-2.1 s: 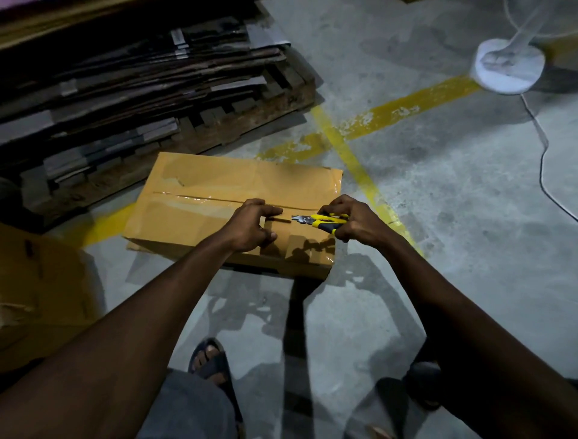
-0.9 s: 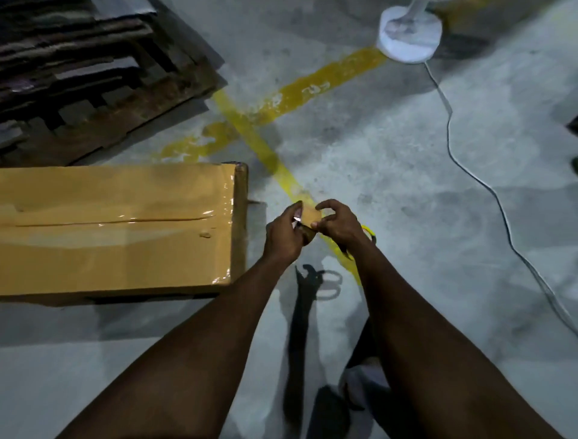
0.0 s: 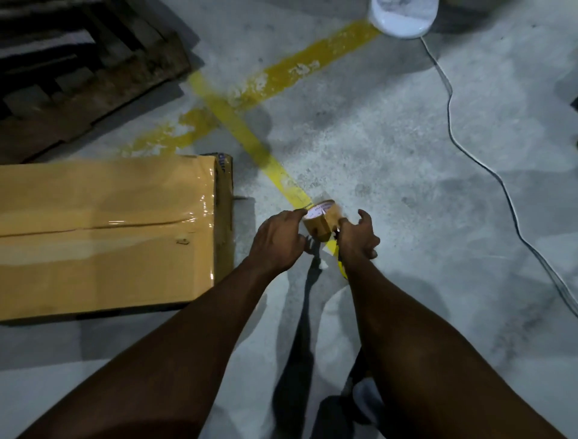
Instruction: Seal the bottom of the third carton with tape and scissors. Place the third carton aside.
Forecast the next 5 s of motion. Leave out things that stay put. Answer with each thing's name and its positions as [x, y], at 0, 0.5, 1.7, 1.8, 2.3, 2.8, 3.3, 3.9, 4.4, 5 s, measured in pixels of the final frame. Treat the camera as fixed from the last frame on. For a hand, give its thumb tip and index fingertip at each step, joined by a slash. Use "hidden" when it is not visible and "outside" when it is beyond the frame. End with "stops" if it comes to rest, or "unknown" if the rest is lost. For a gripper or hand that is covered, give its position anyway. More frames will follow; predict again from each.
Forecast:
brown Crompton carton: [107, 237] [115, 241] [98, 217] [111, 228] [139, 243] [130, 219] [136, 246] [143, 264] [145, 266] [141, 254]
left hand: [298, 232]/[302, 205] [32, 217]/[8, 189] outside outside outside outside outside outside outside outside
right hand: [342, 217]/[356, 209] [179, 175]/[200, 149] [168, 129]/[207, 144] [194, 192]/[227, 201] [184, 191]/[220, 185] [257, 211]/[261, 215] [234, 244]/[255, 227] outside/[196, 315] [240, 426]/[194, 325] [191, 298]/[203, 249]

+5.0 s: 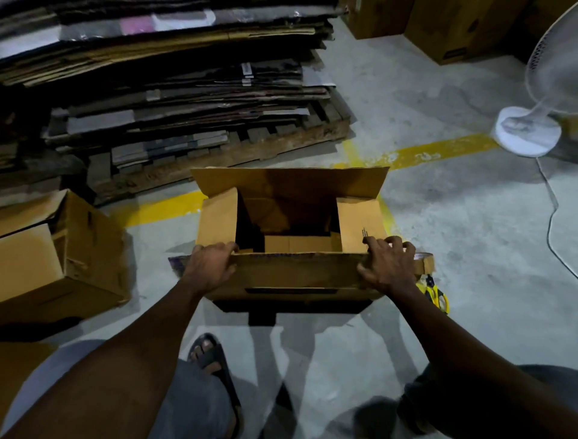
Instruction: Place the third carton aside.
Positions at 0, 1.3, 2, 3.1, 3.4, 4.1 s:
brown Crompton carton: [289, 240] [293, 244] [258, 238] outside outside hidden
left hand: [235, 262]/[235, 244] [229, 246]/[212, 229] [184, 228]/[158, 207] unknown
right hand: [359, 262]/[367, 242] [347, 240]/[355, 230] [317, 218]/[334, 212] outside outside outside

